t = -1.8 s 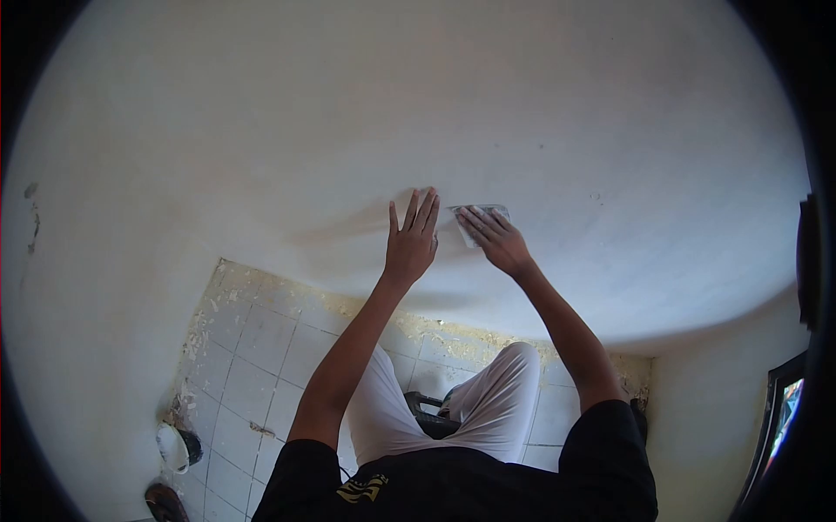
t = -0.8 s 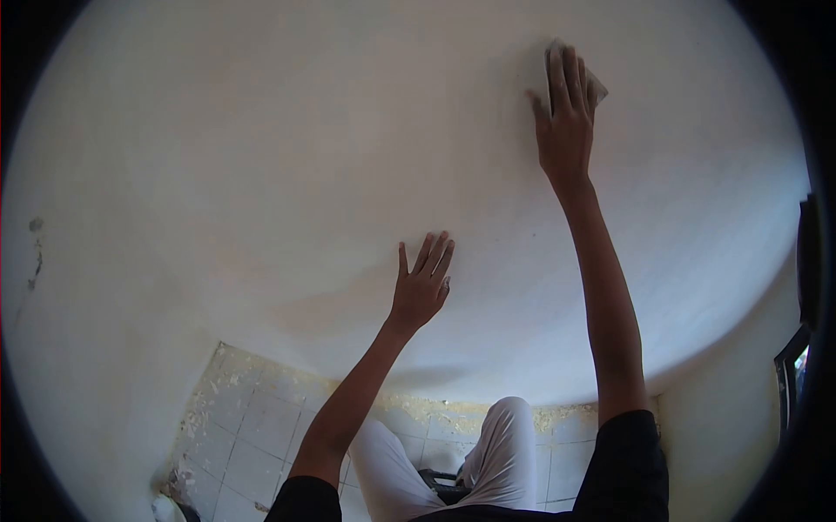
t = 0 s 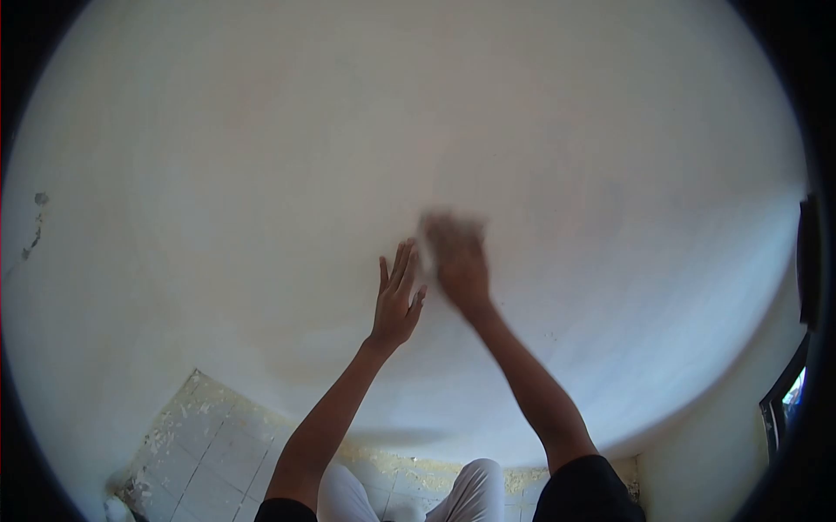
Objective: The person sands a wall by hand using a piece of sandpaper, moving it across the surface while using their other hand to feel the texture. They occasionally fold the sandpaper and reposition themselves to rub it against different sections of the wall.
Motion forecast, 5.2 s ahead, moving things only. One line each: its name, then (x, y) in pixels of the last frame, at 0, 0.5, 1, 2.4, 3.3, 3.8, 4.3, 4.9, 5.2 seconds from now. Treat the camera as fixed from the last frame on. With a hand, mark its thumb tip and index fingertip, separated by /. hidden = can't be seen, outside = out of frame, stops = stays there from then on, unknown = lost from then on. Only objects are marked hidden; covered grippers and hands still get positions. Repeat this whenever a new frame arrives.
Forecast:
gray sandpaper sheet: (452, 235) (485, 127) (492, 82) (432, 261) (559, 178) (527, 247) (508, 343) (512, 315) (519, 305)
left hand: (426, 287)/(416, 248) (415, 244)/(402, 200) (413, 258)/(403, 215) (416, 265)/(406, 229) (450, 254)/(463, 210) (471, 256)/(478, 210) (471, 278)/(475, 233) (469, 336)/(469, 306) (478, 285)/(487, 248)
right hand: (440, 252)/(431, 225) (468, 149)/(462, 112) (480, 98)/(470, 68) (431, 286)/(421, 264) (563, 203)/(550, 174) (532, 268)/(516, 245) (517, 350)/(508, 330) (517, 328)/(509, 304) (530, 314)/(516, 291)

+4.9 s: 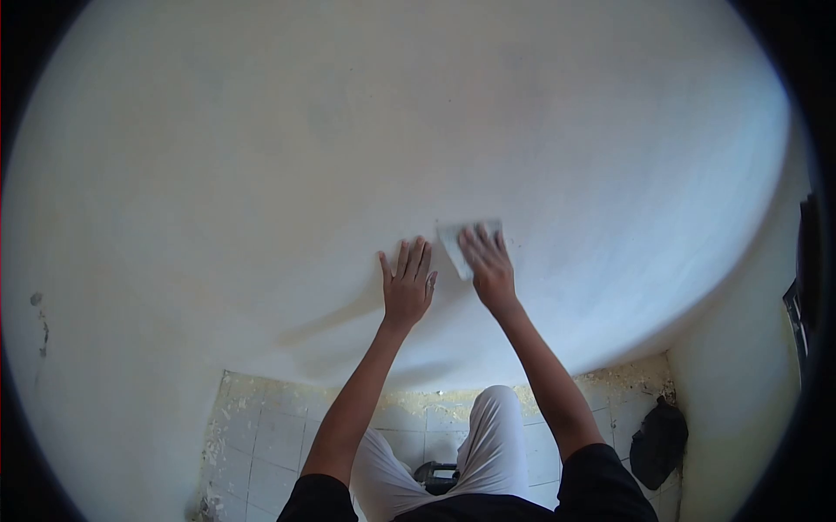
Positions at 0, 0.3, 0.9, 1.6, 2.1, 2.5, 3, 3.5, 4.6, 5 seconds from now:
gray sandpaper sheet: (470, 245) (472, 235) (422, 309) (427, 359) (395, 350) (375, 339) (386, 346) (402, 355) (401, 311) (426, 166)
left hand: (434, 274)/(425, 245) (421, 225)/(418, 186) (417, 344)/(401, 321) (402, 354)/(406, 346) (379, 351)/(382, 349) (375, 348)/(378, 349) (366, 358)/(366, 354) (375, 364)/(376, 364) (396, 323)/(395, 312) (430, 198)/(446, 161)
right hand: (480, 257)/(462, 235) (488, 241)/(464, 221) (429, 323)/(415, 305) (433, 354)/(428, 348) (422, 347)/(426, 332) (413, 391)/(421, 370) (418, 332)/(430, 321) (422, 355)/(422, 350) (464, 306)/(466, 288) (501, 169)/(508, 136)

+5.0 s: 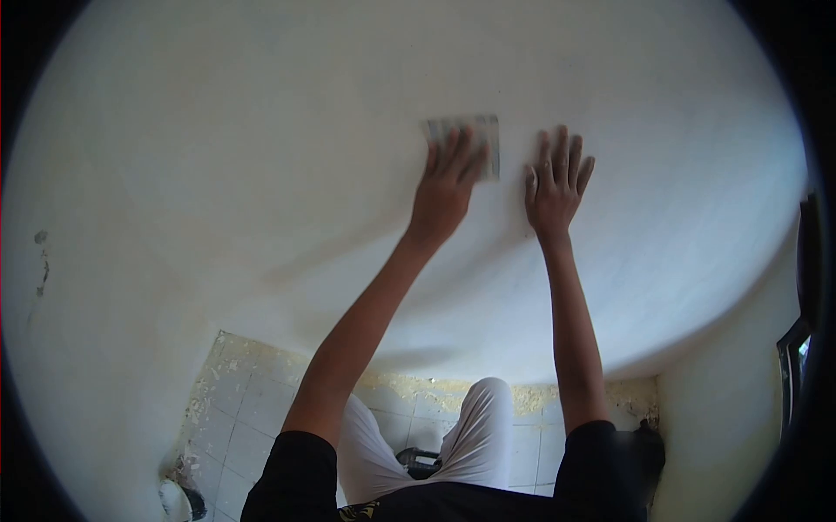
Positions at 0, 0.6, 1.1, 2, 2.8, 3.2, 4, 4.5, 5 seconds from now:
gray sandpaper sheet: (464, 146) (466, 88) (480, 48) (467, 172) (512, 174) (528, 157) (549, 128) (459, 183) (450, 254)
left hand: (462, 177)/(484, 144) (489, 124)/(489, 79) (502, 94)/(511, 43) (476, 200)/(489, 166) (514, 203)/(533, 176) (531, 187)/(550, 159) (556, 163)/(571, 131) (475, 207)/(480, 175) (464, 267)/(473, 246)
right hand: (532, 162)/(544, 131) (531, 181)/(546, 152) (530, 211)/(554, 185) (534, 244)/(547, 221) (536, 244)/(538, 221) (569, 218)/(584, 193) (567, 217)/(583, 194) (564, 219)/(583, 195) (513, 219)/(543, 199)

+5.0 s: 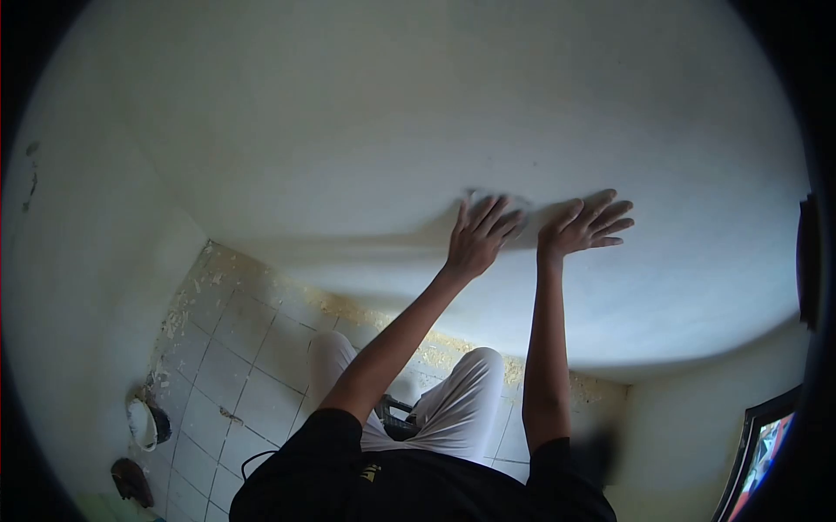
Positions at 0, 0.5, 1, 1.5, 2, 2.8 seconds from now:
gray sandpaper sheet: (494, 214) (486, 210) (429, 146) outside (546, 52) (593, 150)
left hand: (504, 232)/(521, 213) (491, 228)/(506, 212) (442, 167)/(452, 143) (466, 6)/outside (542, 92)/(583, 65) (585, 178)/(620, 165)
right hand: (579, 201)/(616, 192) (578, 204)/(611, 192) (536, 191)/(566, 169) (526, 204)/(549, 182) (611, 220)/(637, 205) (597, 238)/(620, 223)

